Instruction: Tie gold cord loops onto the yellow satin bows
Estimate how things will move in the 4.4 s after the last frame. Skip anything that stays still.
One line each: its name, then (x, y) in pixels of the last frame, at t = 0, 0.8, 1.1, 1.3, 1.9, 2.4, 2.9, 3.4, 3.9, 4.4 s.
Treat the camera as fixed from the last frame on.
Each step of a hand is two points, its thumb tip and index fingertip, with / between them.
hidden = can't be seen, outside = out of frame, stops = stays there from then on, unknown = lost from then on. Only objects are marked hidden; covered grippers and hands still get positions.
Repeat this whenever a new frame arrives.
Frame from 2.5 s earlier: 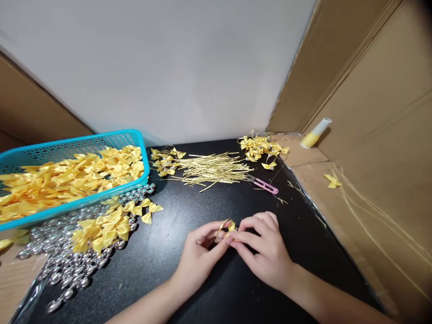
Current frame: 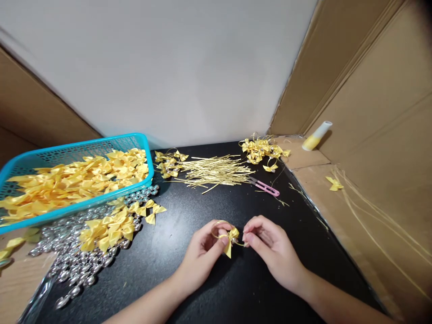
left hand: (231, 236)/(235, 234) (230, 242)/(233, 247) (226, 235)/(227, 238) (226, 234)/(226, 240) (228, 237)/(230, 246) (231, 240)/(233, 246) (235, 241)/(234, 248) (235, 248)/(238, 253) (232, 242)/(234, 249) (233, 243)/(235, 245)
right hand: (245, 233)/(246, 237) (246, 265)/(248, 268) (242, 248)/(240, 252) (243, 243)/(240, 246) (255, 229)/(255, 233) (259, 244)/(260, 246) (258, 251)/(259, 251) (252, 252)/(253, 254) (251, 237)/(251, 242) (250, 234)/(250, 237)

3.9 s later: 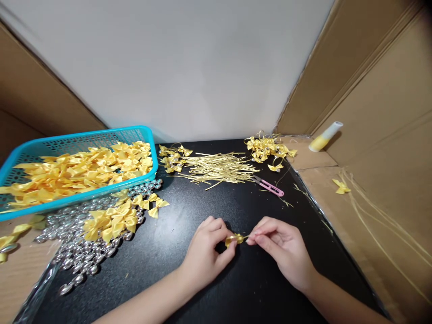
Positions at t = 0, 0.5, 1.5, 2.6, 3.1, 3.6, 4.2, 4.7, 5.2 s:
yellow satin bow with gold cord: (234, 239) (233, 240) (237, 242) (241, 223) (234, 241) (239, 246) (233, 240) (236, 246) (236, 244)
left hand: (234, 240)/(236, 247) (236, 241)/(238, 243) (242, 250)/(244, 233) (244, 247)/(252, 243) (234, 231)/(237, 227) (242, 237)/(248, 238) (240, 238)/(239, 243) stops
right hand: (255, 237)/(255, 241) (254, 233)/(254, 236) (243, 241)/(244, 241) (246, 239)/(245, 240) (246, 235)/(245, 241) (243, 237)/(239, 240) (237, 242)/(237, 235) (238, 240)/(239, 239) (239, 239)/(239, 237)

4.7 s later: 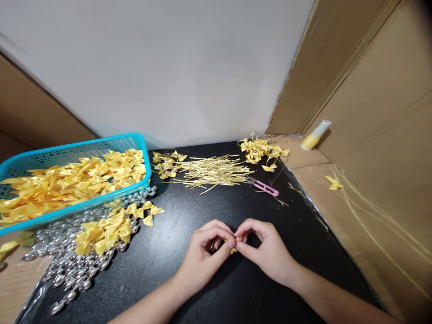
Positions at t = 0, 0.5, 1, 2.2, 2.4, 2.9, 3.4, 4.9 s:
yellow satin bow with gold cord: (232, 249) (232, 248) (234, 249) (231, 241) (229, 241) (233, 242) (232, 235) (230, 240)
left hand: (236, 240)/(236, 248) (235, 240)/(234, 248) (233, 239)/(235, 246) (230, 240)/(232, 247) (230, 242)/(232, 247) (231, 244)/(233, 245) (232, 241)/(235, 242) (228, 257)/(230, 259)

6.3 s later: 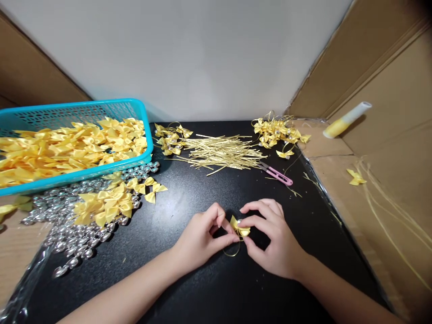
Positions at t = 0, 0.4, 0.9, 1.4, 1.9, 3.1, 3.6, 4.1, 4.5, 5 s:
yellow satin bow with gold cord: (240, 228) (237, 226) (238, 226) (238, 223) (236, 230) (240, 219) (238, 218) (239, 218) (240, 218) (242, 222)
left hand: (239, 236)/(216, 230) (234, 231)/(207, 235) (232, 229)/(211, 232) (235, 231)/(222, 228) (241, 244)/(230, 243) (236, 225)/(238, 224) (241, 229)/(242, 228) (239, 230)/(244, 231) (242, 230)/(242, 229) (240, 230)/(243, 234)
right hand: (249, 233)/(242, 230) (242, 233)/(240, 235) (247, 228)/(246, 233) (248, 224)/(245, 231) (241, 233)/(243, 234) (244, 225)/(242, 229) (245, 226)/(241, 230) (246, 224)/(243, 227) (243, 226)/(243, 227) (243, 229)/(244, 233)

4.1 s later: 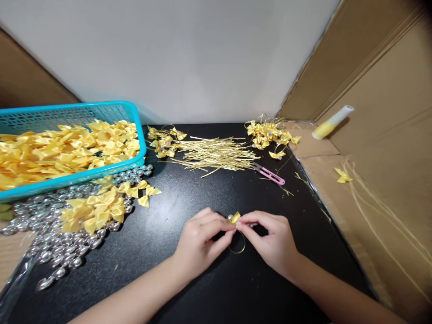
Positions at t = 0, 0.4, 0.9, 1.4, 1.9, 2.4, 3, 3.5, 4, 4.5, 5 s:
yellow satin bow with gold cord: (234, 219) (235, 218) (237, 222) (238, 225) (238, 233) (237, 239) (238, 230) (237, 227) (237, 227) (237, 226) (236, 231)
left hand: (234, 230)/(239, 231) (238, 231)/(237, 229) (235, 230)/(239, 234) (232, 234)/(233, 241) (232, 233)/(232, 241) (233, 234)/(231, 240) (230, 229)/(231, 223) (234, 231)/(233, 230) (235, 229)/(226, 221) (235, 231)/(237, 230) (230, 224)/(230, 227)
right hand: (241, 224)/(238, 227) (238, 226)/(238, 227) (238, 229)/(239, 233) (245, 226)/(242, 232) (242, 228)/(240, 233) (242, 228)/(242, 229) (246, 227)/(246, 232) (245, 226)/(245, 230) (244, 227)/(244, 232) (245, 227)/(246, 231) (246, 228)/(247, 227)

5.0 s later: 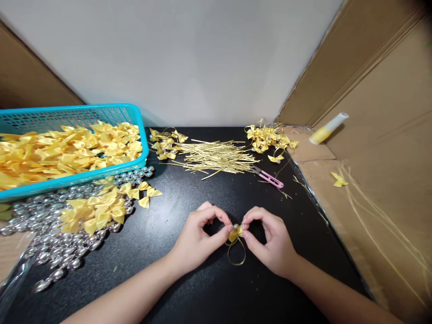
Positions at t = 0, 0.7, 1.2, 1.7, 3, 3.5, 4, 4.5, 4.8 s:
yellow satin bow with gold cord: (236, 233) (228, 241) (236, 234) (239, 230) (249, 248) (233, 234) (228, 235) (235, 231) (235, 233)
left hand: (230, 226)/(230, 229) (232, 228)/(229, 226) (229, 224)/(233, 225) (230, 229)/(234, 233) (243, 251)/(241, 229) (250, 242)/(242, 231) (244, 231)/(246, 228) (238, 232)/(243, 231) (238, 236)/(240, 238)
right hand: (246, 230)/(247, 229) (229, 244)/(230, 247) (243, 228)/(242, 234) (242, 224)/(242, 229) (246, 235)/(243, 230) (247, 213)/(247, 218) (241, 227)/(235, 231) (238, 228)/(239, 231) (236, 231)/(241, 234)

